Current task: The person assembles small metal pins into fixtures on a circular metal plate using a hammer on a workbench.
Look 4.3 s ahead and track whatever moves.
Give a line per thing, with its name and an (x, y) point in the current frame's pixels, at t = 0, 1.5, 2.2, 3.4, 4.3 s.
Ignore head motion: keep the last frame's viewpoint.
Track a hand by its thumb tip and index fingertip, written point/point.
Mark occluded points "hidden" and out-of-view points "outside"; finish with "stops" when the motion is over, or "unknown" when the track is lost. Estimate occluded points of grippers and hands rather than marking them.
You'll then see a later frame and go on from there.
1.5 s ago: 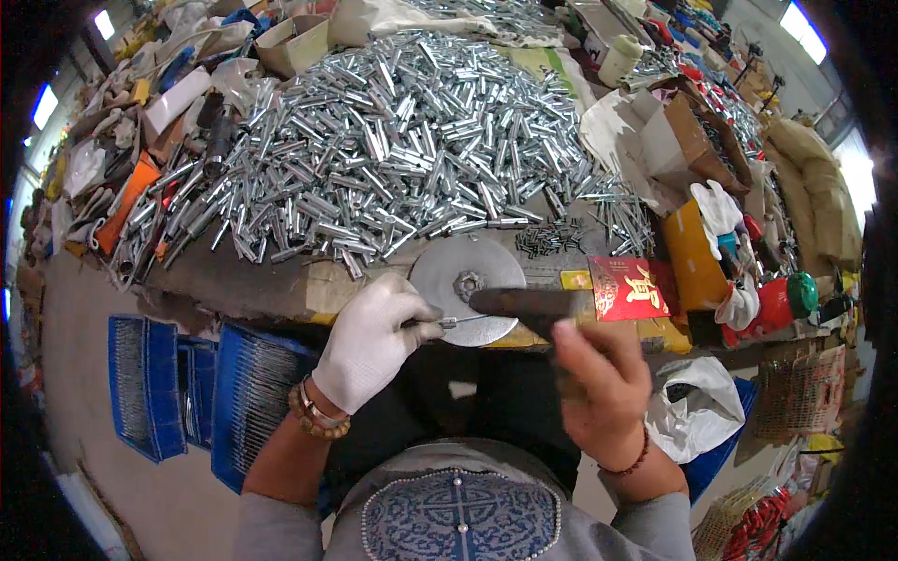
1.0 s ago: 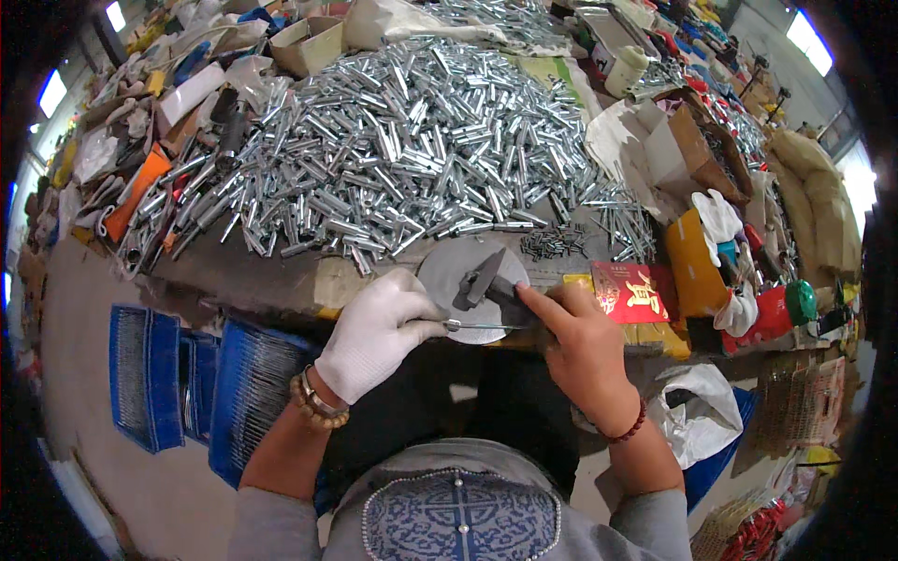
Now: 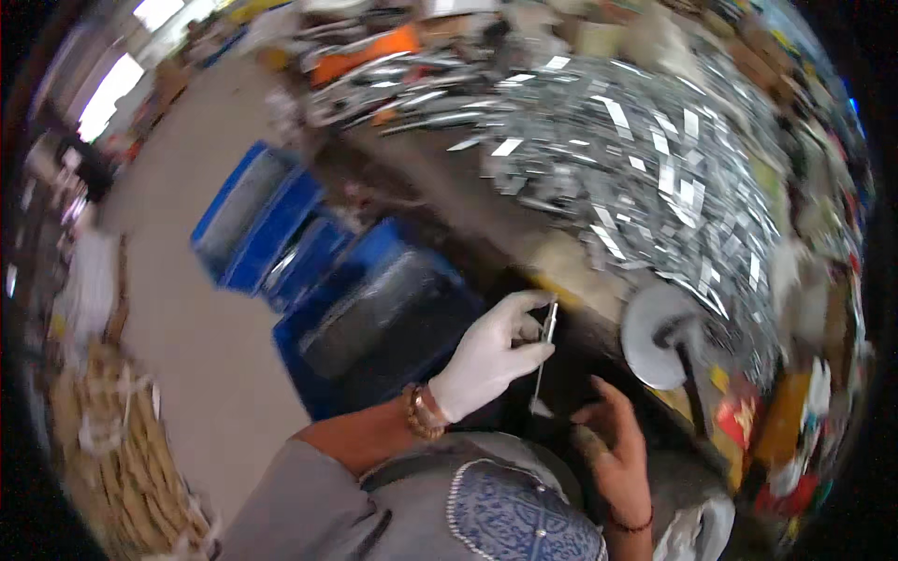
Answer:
shiny steel socket: hidden hidden (570, 215) (633, 339) (625, 344)
thin steel rod: hidden hidden hidden (758, 351) (661, 368)
left hand: (546, 352)/(543, 300) (563, 248)/(569, 222) (563, 218)/(560, 205) (619, 347)/(634, 344) (613, 347)/(617, 335)
right hand: (576, 436)/(597, 382) (571, 428)/(571, 399) (669, 433)/(680, 403) (758, 357)/(759, 349) (679, 397)/(692, 373)

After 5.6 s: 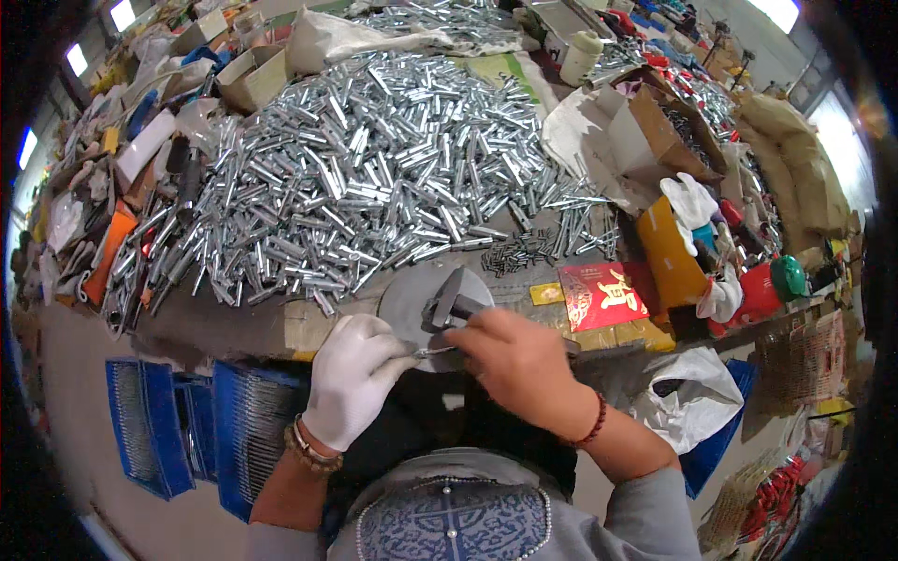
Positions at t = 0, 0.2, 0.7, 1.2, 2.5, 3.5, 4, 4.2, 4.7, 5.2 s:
shiny steel socket: (417, 353) (416, 354) (420, 352) (423, 350) (423, 347) (418, 353) (417, 347) (411, 355) (251, 439) hidden
thin steel rod: (443, 351) (459, 346) (461, 346) (438, 349) (438, 346) (457, 346) (444, 385) (434, 397) hidden hidden
left hand: (408, 360)/(407, 351) (407, 361)/(406, 352) (408, 359)/(406, 351) (411, 360)/(409, 349) (409, 357)/(405, 349) (410, 364)/(400, 353) (405, 372)/(398, 345) (413, 380)/(392, 337) (260, 443)/(243, 433) (251, 494)/(248, 494)
right hand: (477, 353)/(459, 336) (535, 295)/(534, 277) (532, 278)/(531, 260) (453, 362)/(435, 335) (460, 361)/(435, 333) (510, 348)/(474, 302) (461, 418)/(451, 393) (446, 432)/(436, 410) (473, 368)/(467, 318) (470, 356)/(469, 317)

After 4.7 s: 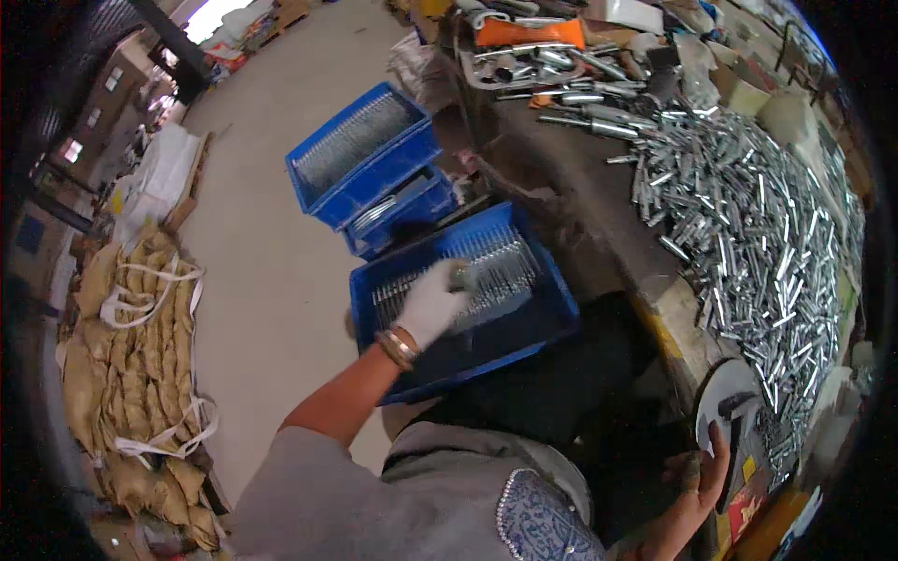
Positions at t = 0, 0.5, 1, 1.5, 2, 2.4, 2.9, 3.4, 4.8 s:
shiny steel socket: hidden hidden hidden hidden hidden (699, 295) (694, 396) (698, 404) (690, 415)
thin steel rod: hidden hidden hidden hidden hidden hidden (733, 438) (703, 425) (706, 442)
left hand: (470, 293)/(462, 267) (370, 290)/(367, 285) (369, 250)/(364, 252) (658, 277)/(664, 255) (692, 301)/(698, 287) (697, 313)/(704, 286) (690, 406)/(695, 393) (690, 401)/(704, 394) (681, 410)/(692, 405)
right hand: (693, 457)/(718, 424) (701, 449)/(716, 423) (700, 447)/(712, 425) (664, 470)/(674, 445) (663, 478)/(677, 454) (760, 482)/(769, 473) (729, 472)/(744, 450) (698, 451)/(711, 440) (742, 443)/(754, 424)

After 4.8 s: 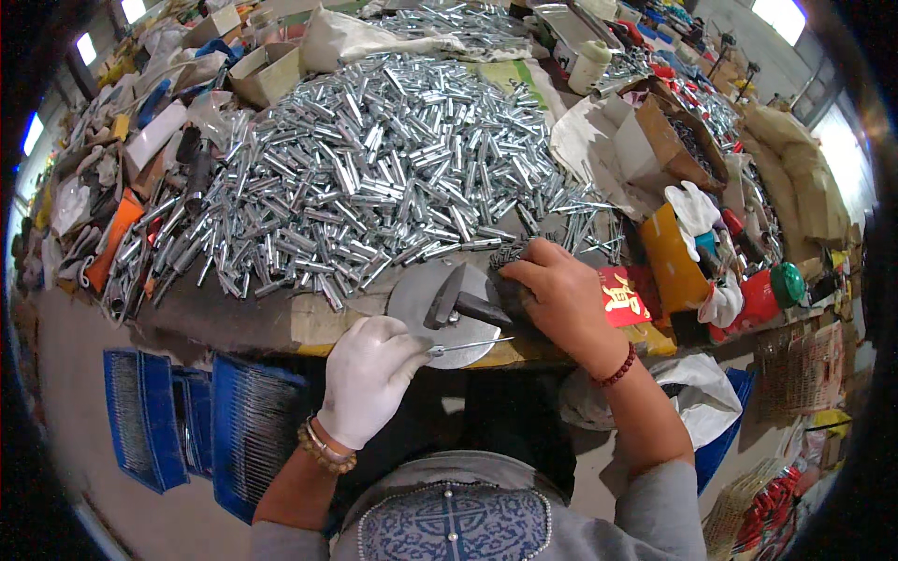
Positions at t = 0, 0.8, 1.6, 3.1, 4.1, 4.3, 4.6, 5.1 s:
hammer with dark handle: (474, 307) (474, 307) (474, 307) (491, 329) (516, 339) (484, 344) (471, 351) (479, 307)
thin steel rod: (477, 344) (478, 344) (453, 348) (469, 344) (472, 349) (474, 345) (485, 343) (477, 351)
right hand: (529, 288)/(514, 270) (535, 293)/(529, 272) (482, 357)/(459, 335) (533, 369)/(508, 326) (544, 371)/(533, 335) (533, 377)/(495, 343) (525, 384)/(481, 356) (521, 355)/(498, 318)

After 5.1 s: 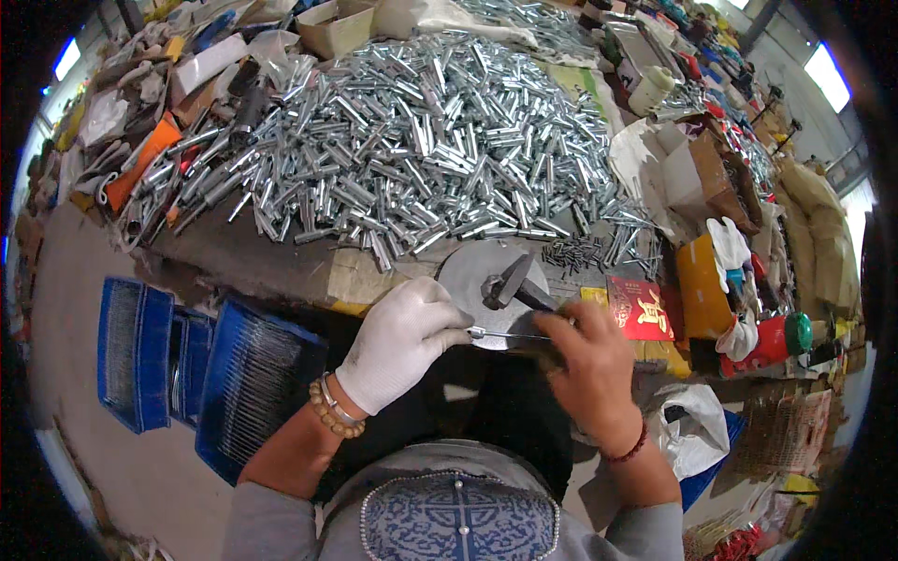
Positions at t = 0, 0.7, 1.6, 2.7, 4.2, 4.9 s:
shiny steel socket: (473, 332) (445, 333) hidden hidden hidden hidden
thin steel rod: (516, 335) (454, 387) hidden hidden hidden hidden
left hand: (462, 339)/(458, 326) (452, 363)/(425, 318) (223, 443)/(221, 439) (380, 270)/(384, 256) (451, 328)/(454, 310) (450, 325)/(458, 311)
right hand: (555, 347)/(545, 305) (468, 419)/(457, 389) (474, 396)/(465, 367) (474, 415)/(462, 392) (527, 354)/(523, 331) (524, 350)/(516, 327)

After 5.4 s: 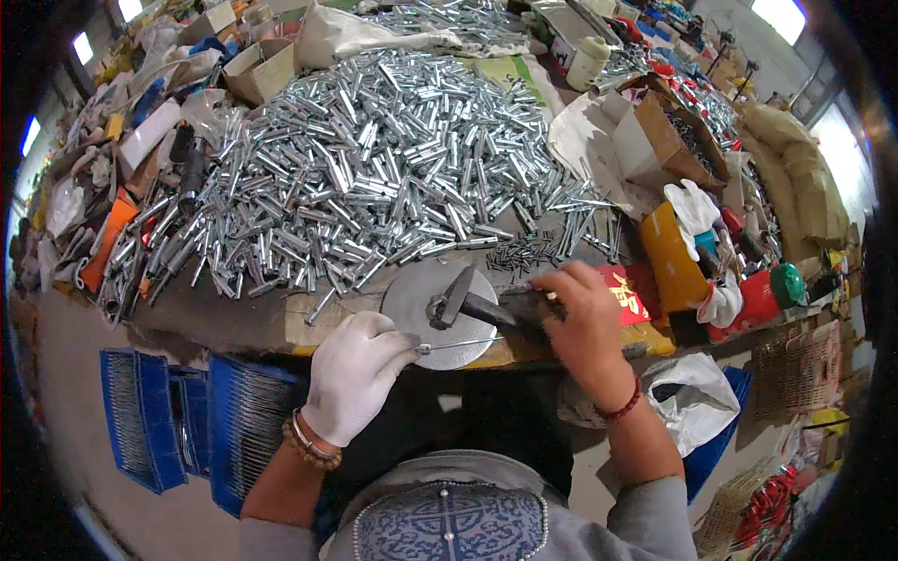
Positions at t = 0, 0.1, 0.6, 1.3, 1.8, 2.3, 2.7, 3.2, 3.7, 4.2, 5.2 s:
hammer with dark handle: (481, 309) (481, 309) (481, 309) (481, 309) (481, 309) (481, 309) (474, 306) (462, 334) (484, 296) (475, 295) (479, 316)
left hand: (409, 356)/(408, 344) (408, 356)/(408, 345) (410, 357)/(412, 342) (400, 354)/(405, 340) (392, 352)/(399, 341) (390, 346)/(397, 338) (415, 354)/(417, 340) (411, 357)/(407, 345) (414, 355)/(426, 327) (404, 355)/(430, 326) (410, 354)/(411, 341)
right hand: (538, 307)/(534, 285) (543, 294)/(543, 271) (500, 326)/(492, 302) (454, 358)/(433, 332) (445, 355)/(433, 340) (444, 352)/(430, 339) (520, 336)/(499, 298) (517, 362)/(471, 325) (532, 331)/(490, 286) (514, 347)/(499, 333) (527, 352)/(501, 307)

